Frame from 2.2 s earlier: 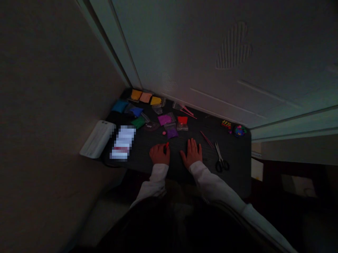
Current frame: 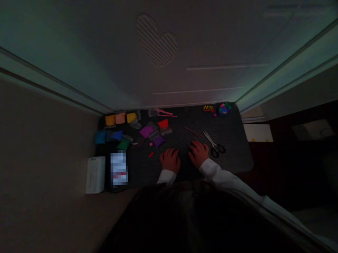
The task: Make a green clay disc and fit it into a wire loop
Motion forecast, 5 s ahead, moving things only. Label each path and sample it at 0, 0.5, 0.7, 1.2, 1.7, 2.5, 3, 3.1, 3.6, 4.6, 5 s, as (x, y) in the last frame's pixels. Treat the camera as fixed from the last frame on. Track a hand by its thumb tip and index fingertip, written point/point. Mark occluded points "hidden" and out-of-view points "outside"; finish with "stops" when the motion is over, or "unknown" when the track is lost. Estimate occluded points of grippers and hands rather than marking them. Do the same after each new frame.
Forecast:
left hand: (178, 156)/(179, 150) (180, 146)/(177, 138) (180, 140)/(176, 133) (179, 140)/(175, 132) (180, 140)/(174, 132) (182, 150)/(175, 142) (182, 149)/(178, 140) (182, 152)/(179, 143) (182, 144)/(178, 135) unknown
right hand: (190, 152)/(189, 146) (182, 144)/(183, 135) (181, 138)/(183, 129) (181, 137)/(184, 127) (182, 136)/(185, 126) (183, 146)/(187, 135) (184, 146)/(186, 136) unknown

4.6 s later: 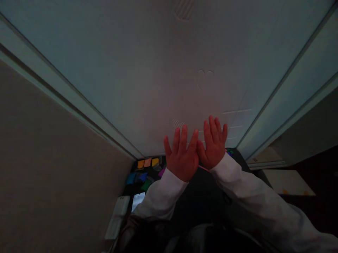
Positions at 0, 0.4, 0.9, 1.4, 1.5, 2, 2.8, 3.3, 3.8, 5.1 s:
left hand: (197, 149)/(196, 133) (191, 151)/(188, 136) (196, 184)/(194, 175) stops
right hand: (197, 142)/(204, 122) (196, 146)/(200, 129) (199, 183)/(199, 174) (199, 184)/(199, 175) (199, 182)/(199, 174) (198, 177)/(198, 169) (199, 182)/(200, 173) (200, 187)/(201, 177) unknown

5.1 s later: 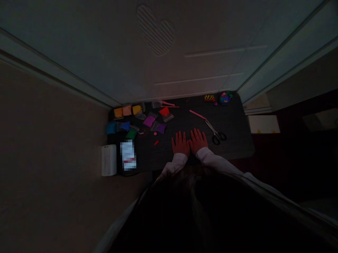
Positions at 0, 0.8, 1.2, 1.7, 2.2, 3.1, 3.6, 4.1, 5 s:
right hand: (190, 141)/(192, 132) (187, 128)/(190, 119) (186, 125)/(189, 116) (186, 124)/(189, 115) (186, 126)/(188, 117) (187, 131)/(189, 121) (187, 131)/(189, 122) (188, 131)/(190, 121) (180, 134)/(182, 124)

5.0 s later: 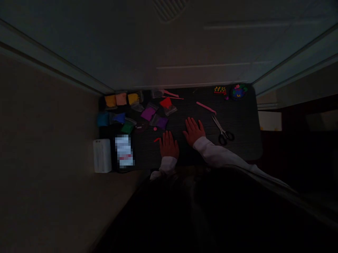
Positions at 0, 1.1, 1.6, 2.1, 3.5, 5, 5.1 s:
dark clay rope: hidden hidden hidden hidden (195, 129) (194, 137) (193, 136)
left hand: (177, 141)/(171, 132) (172, 142)/(170, 133) (171, 144)/(169, 134) (152, 138)/(148, 127) unknown
right hand: (184, 131)/(186, 120) (182, 126)/(186, 113) (183, 129)/(188, 116) (170, 128)/(177, 117) (170, 126)/(179, 114) (201, 140)/(197, 131) (200, 141)/(195, 135)

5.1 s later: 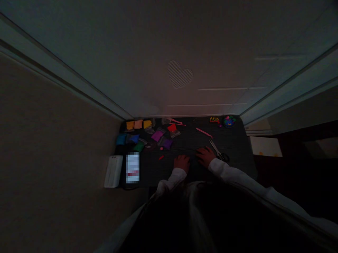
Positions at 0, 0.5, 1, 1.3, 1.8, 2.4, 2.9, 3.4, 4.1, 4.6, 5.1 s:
dark clay rope: (193, 156) (192, 132) (219, 121) (225, 119) (223, 123) (220, 125) (218, 144) (218, 143) (215, 146) (210, 148) (200, 150)
left hand: (190, 163)/(190, 159) (187, 137)/(186, 133) (202, 127)/(198, 119) (206, 135)/(202, 123) (205, 138)/(202, 126) (204, 140)/(200, 128) (205, 149)/(208, 138) (198, 149)/(201, 143) (193, 153)/(199, 137) (209, 166)/(210, 155) (196, 154)/(194, 145)
right hand: (199, 161)/(195, 155) (198, 134)/(196, 131) (235, 125)/(231, 119) (239, 131)/(235, 122) (236, 137)/(234, 128) (232, 140)/(233, 129) (226, 146)/(218, 144) (228, 147)/(229, 121) (220, 163)/(212, 155) (220, 169)/(212, 161) (212, 164)/(205, 156)

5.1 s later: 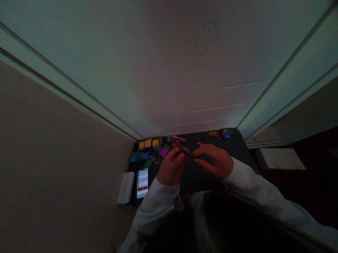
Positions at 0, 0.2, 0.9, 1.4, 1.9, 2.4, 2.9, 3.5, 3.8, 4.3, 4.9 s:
dark clay rope: (185, 152) (185, 157) (191, 174) (193, 162) (196, 161) hidden hidden hidden hidden hidden hidden
left hand: (184, 155)/(184, 150) (183, 157)/(181, 153) (183, 172)/(180, 171) (192, 166)/(191, 159) (194, 162)/(191, 154) unknown
right hand: (197, 163)/(193, 157) (194, 163)/(192, 160) (198, 172)/(197, 168) (194, 164)/(194, 158) (200, 160)/(202, 152) (236, 163)/(242, 156) (234, 163)/(238, 155) (234, 163)/(238, 156) unknown

